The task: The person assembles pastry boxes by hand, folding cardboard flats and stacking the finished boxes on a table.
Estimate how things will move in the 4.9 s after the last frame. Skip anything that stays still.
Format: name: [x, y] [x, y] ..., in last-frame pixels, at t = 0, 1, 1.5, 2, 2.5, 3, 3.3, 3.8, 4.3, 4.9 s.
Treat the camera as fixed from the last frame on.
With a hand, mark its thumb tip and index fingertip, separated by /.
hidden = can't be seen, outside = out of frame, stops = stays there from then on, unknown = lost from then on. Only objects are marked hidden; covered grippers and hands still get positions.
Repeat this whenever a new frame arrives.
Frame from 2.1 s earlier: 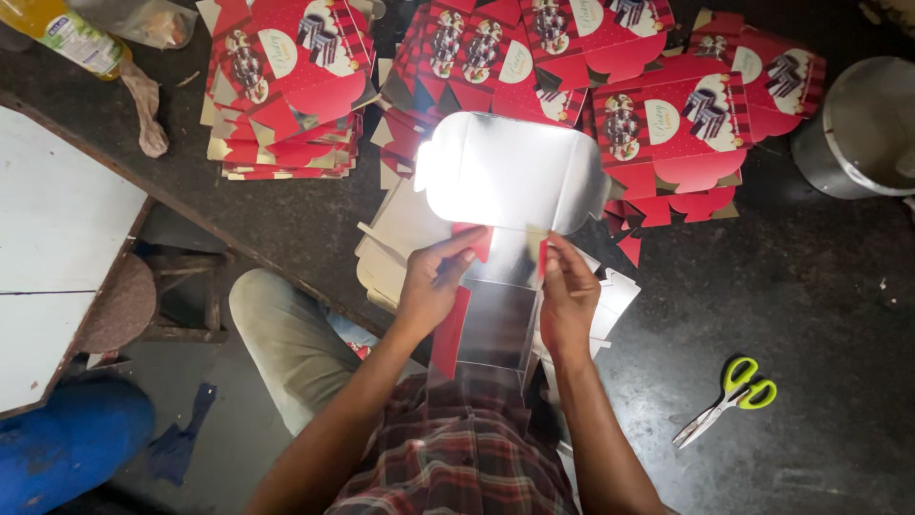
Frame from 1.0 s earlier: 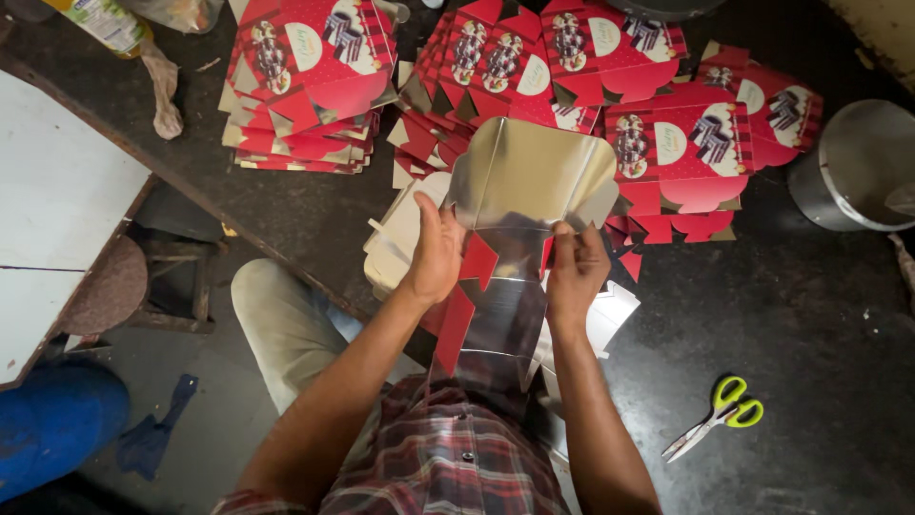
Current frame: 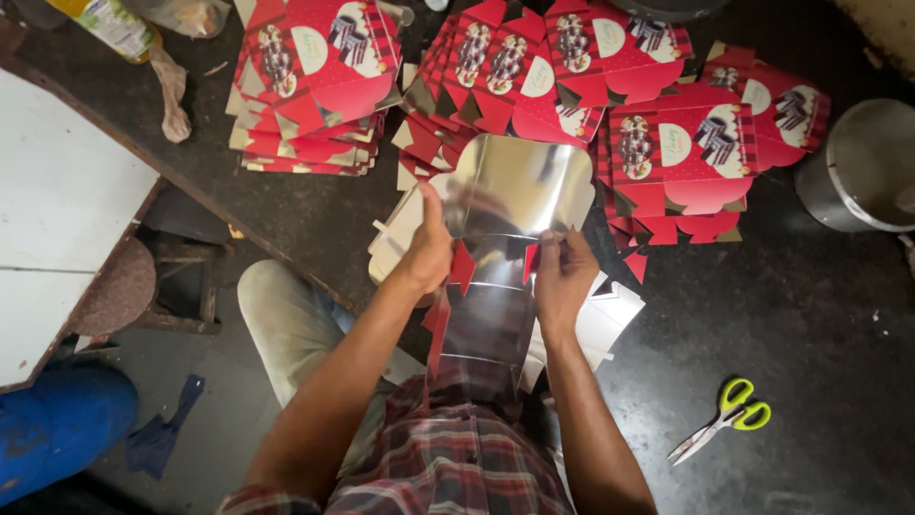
red and silver pastry box flat: [495, 272] [486, 275] [494, 267] [487, 217] [502, 261] [519, 347] [513, 339] [504, 263] stops
left hand: [425, 185]/[483, 193] [448, 190]/[466, 182] [451, 225]/[456, 211] [456, 234]/[421, 178] [443, 271]/[449, 241] [444, 264]/[474, 279] [462, 314]/[485, 297] [441, 263]/[452, 242] [442, 263]/[447, 241] [447, 263]/[446, 255]
right hand: [548, 234]/[543, 243] [511, 242]/[548, 183] [567, 232]/[567, 214] [531, 263]/[538, 237] [557, 259]/[562, 270] [552, 281]/[539, 264] [541, 234]/[545, 182] [542, 378]/[575, 326] [601, 298]/[598, 298] [547, 280]/[551, 253]

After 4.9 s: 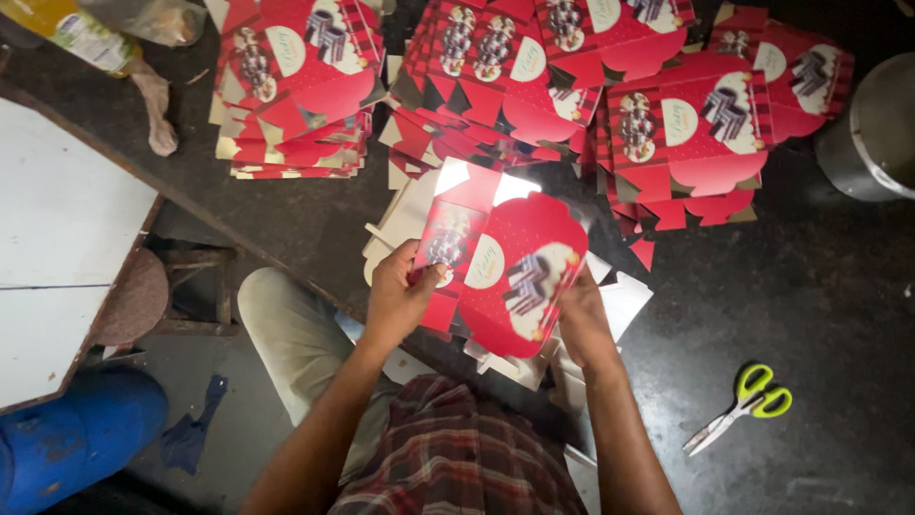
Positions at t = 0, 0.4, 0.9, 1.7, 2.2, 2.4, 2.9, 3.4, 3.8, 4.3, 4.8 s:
red and silver pastry box flat: [500, 260] [487, 252] [475, 261] [679, 134] [694, 123] [718, 101] [686, 117] stops
red and silver pastry box flat: hidden hidden hidden [511, 280] [511, 280] [511, 280] [511, 280] [502, 278] [503, 280] [518, 289] [550, 248]
left hand: [443, 265]/[442, 256] [445, 274]/[440, 236] [437, 279]/[436, 256] [434, 270]/[448, 261] [413, 267]/[427, 264] [412, 268]/[423, 267] [408, 268]/[419, 267] [431, 278]/[442, 279] [412, 300]/[422, 299] [403, 299]/[416, 299] [420, 267]/[446, 233]
right hand: [549, 276]/[554, 247] [529, 291]/[531, 271] [535, 285]/[531, 286] [673, 192]/[683, 183] [711, 177]/[737, 169] [751, 157]/[752, 146] [749, 180]/[794, 183] [581, 274]/[610, 255] [596, 259]/[610, 254] [644, 278]/[646, 271] [674, 269]/[668, 269]

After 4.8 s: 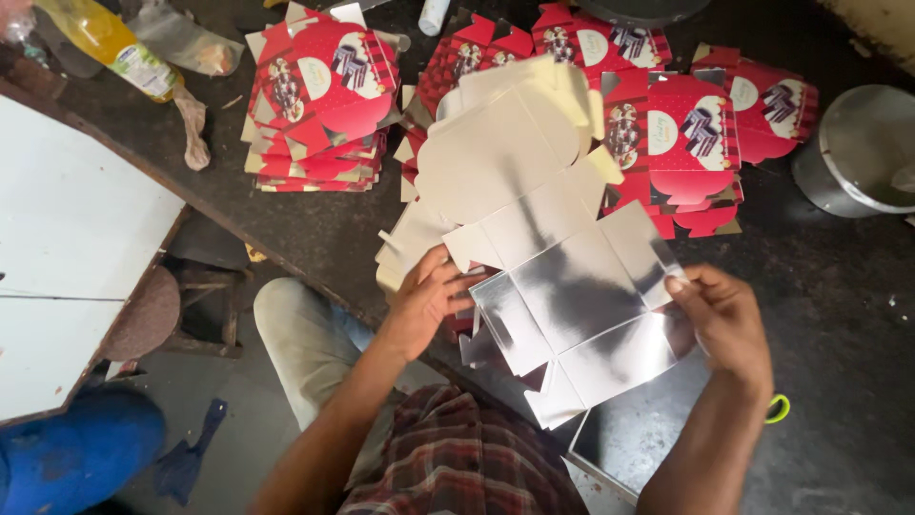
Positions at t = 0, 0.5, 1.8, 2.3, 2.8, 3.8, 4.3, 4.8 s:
red and silver pastry box flat: [558, 257] [533, 289] [487, 289] [514, 286] [577, 252] [467, 306] [514, 291] [544, 302]
red and silver pastry box flat: [515, 186] [502, 279] stops
red and silver pastry box flat: [540, 236] [524, 286] [495, 302] [501, 299] [514, 265] [488, 286] stops
left hand: [437, 273]/[460, 247] [476, 283]/[478, 280] [416, 313]/[416, 304] [408, 306]/[416, 312] [378, 320]/[333, 287] [452, 350]/[489, 319] [318, 309]/[394, 283] [405, 307]/[426, 295]
right hand: [671, 283]/[665, 284] [626, 303]/[625, 289] [603, 327]/[627, 313] [640, 324]/[644, 326] [694, 325]/[698, 304] [524, 332]/[515, 303] [675, 294]/[675, 278] [690, 331]/[626, 291]

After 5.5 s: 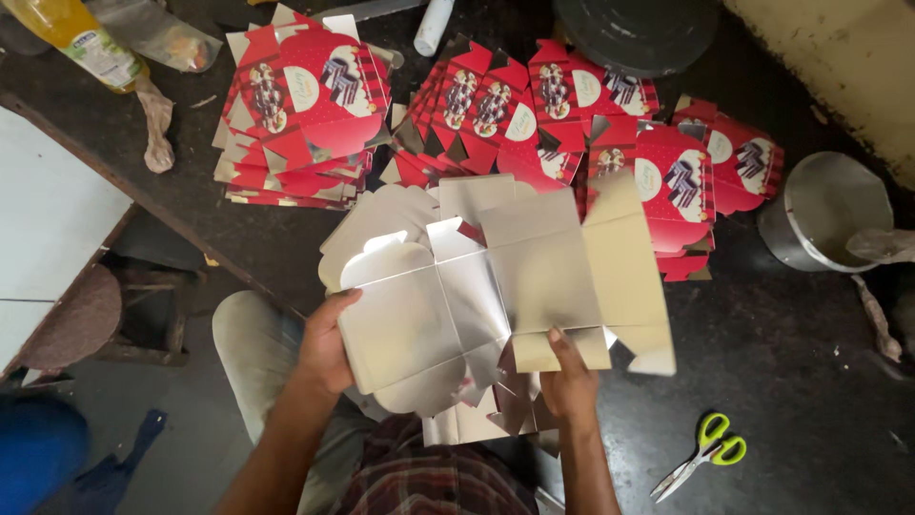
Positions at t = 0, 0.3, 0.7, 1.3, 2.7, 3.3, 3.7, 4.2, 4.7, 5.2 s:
red and silver pastry box flat: [493, 293] [426, 315] [511, 290] [398, 338] [543, 279] [547, 289] [547, 289] [547, 289] [537, 286] [458, 283]
left hand: [354, 293]/[386, 284] [373, 289]/[408, 282] [372, 300]/[405, 287] [394, 315]/[421, 302] [394, 273]/[414, 269] [383, 261]/[411, 271] [389, 252]/[405, 260] [414, 267]/[415, 253] [421, 323]/[413, 277] [328, 235]/[337, 226]
right hand: [546, 343]/[565, 314] [483, 369]/[474, 332] [610, 322]/[576, 302] [473, 360]/[469, 325] [551, 335]/[529, 323] [511, 371]/[535, 337] [515, 363]/[529, 334] [540, 338]/[524, 336] [509, 348]/[527, 329] [630, 333]/[623, 327]

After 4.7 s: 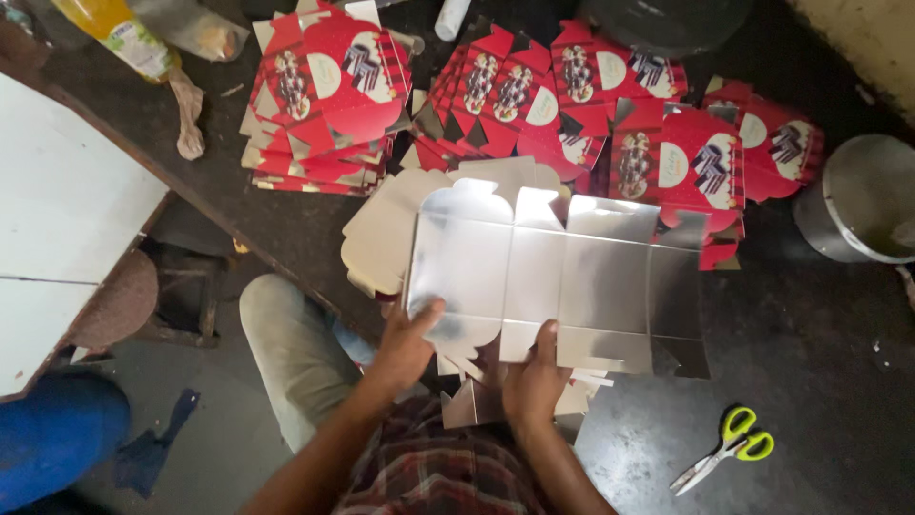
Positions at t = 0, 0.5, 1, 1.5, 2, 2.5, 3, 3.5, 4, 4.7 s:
red and silver pastry box flat: [558, 279] [477, 275] [468, 279] [491, 248] [485, 217] [491, 228] [491, 242] [476, 254] [493, 244] [468, 254]
left hand: [440, 314]/[432, 268] [349, 225]/[357, 217] [356, 241]/[363, 233] [309, 215]/[388, 201] [438, 283]/[491, 278] [502, 321]/[492, 295] [473, 329]/[474, 330] [467, 352]/[449, 310] [461, 322]/[414, 263] [459, 310]/[462, 285]
right hand: [527, 341]/[546, 322] [652, 329]/[645, 322] [591, 301]/[603, 303] [608, 311]/[613, 314] [551, 323]/[544, 305] [533, 341]/[529, 319] [538, 350]/[525, 340] [533, 334]/[553, 290] [538, 320]/[548, 298] [511, 319]/[517, 292]

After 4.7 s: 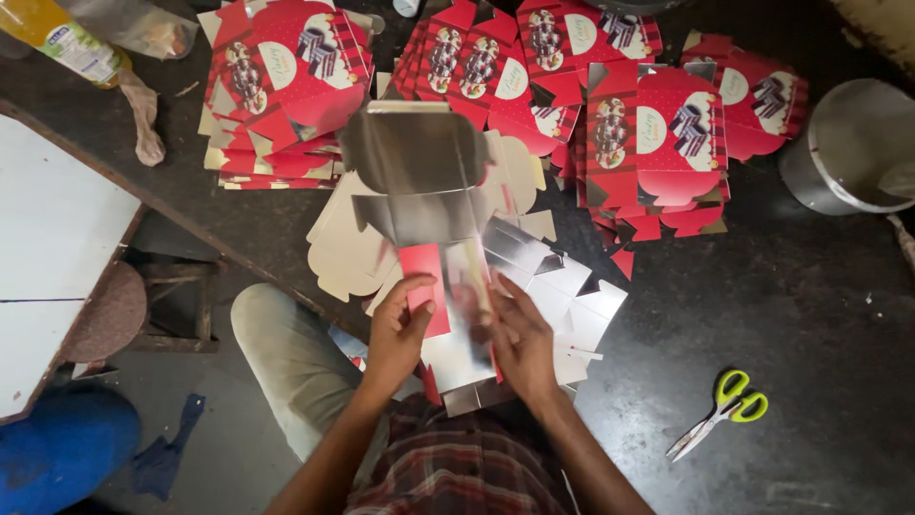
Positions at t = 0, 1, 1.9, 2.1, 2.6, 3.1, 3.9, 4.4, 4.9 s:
red and silver pastry box flat: [436, 250] [469, 278] [467, 284] [461, 289] [475, 285] [469, 288] [459, 291] [459, 282] [476, 346]
left hand: [433, 308]/[433, 282] [380, 242]/[430, 242] [442, 259]/[460, 248] [427, 256]/[451, 249] [372, 214]/[438, 204] [404, 208]/[439, 192] [393, 213]/[427, 208] [411, 270]/[416, 260] [408, 303]/[436, 290]
right hand: [485, 313]/[489, 284] [532, 274]/[530, 268] [462, 298]/[500, 245] [483, 296]/[508, 236] [537, 234]/[535, 239] [523, 240]/[521, 245] [496, 262]/[508, 243] [501, 296]/[502, 274] [511, 298]/[495, 288]

